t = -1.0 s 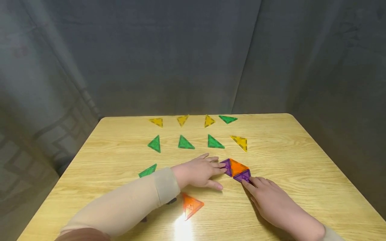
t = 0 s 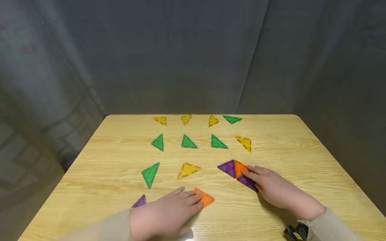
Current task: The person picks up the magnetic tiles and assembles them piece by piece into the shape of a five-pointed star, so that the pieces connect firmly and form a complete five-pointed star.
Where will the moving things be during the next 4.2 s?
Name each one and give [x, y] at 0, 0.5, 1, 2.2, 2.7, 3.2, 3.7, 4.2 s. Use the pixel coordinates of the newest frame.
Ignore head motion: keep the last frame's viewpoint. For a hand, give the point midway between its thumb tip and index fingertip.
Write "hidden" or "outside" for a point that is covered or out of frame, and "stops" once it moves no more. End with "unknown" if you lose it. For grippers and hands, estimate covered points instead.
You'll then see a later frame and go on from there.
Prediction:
purple triangle tile: [229, 168] [229, 168] [229, 168] [229, 168] [229, 168] [238, 165] stops
orange triangle tile: [240, 168] [240, 168] [240, 168] [240, 168] [240, 168] [249, 166] stops
purple triangle tile: [248, 182] [248, 182] [248, 182] [248, 182] [248, 182] [256, 181] [256, 177] [256, 177]
orange triangle tile: [204, 198] [226, 182] [226, 177] [226, 177] [226, 177] [231, 172] stops
purple triangle tile: [141, 202] hidden hidden [214, 213] [236, 191] [237, 185] hidden hidden
yellow triangle tile: [188, 170] [188, 170] [188, 170] [188, 170] [188, 170] [188, 170] [188, 170] [181, 165]
left hand: [203, 223] [224, 199] [214, 189] [215, 230] [239, 209] [211, 181] [149, 179] [152, 183]
right hand: [251, 180] [252, 182] [253, 182] [253, 183] [253, 182] [259, 180] [213, 173] [193, 172]

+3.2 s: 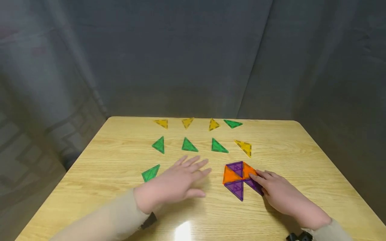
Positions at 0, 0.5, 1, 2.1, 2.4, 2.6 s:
green triangle tile: [151, 174] [151, 174] [153, 176] [170, 174] stops
yellow triangle tile: [187, 172] [187, 172] [182, 167] [175, 172] stops
left hand: [210, 184] [149, 180] [151, 184] [170, 180] stops
right hand: [258, 185] [212, 176] [192, 175] [184, 179] stops

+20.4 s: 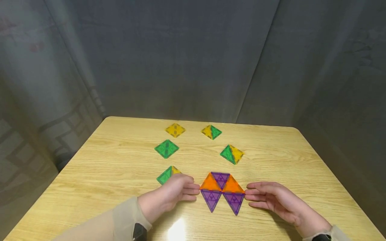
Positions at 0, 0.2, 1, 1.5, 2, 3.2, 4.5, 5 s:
left hand: [194, 184] [195, 184] [205, 184] stops
right hand: [254, 188] [253, 188] [244, 190] [243, 192] [242, 195] stops

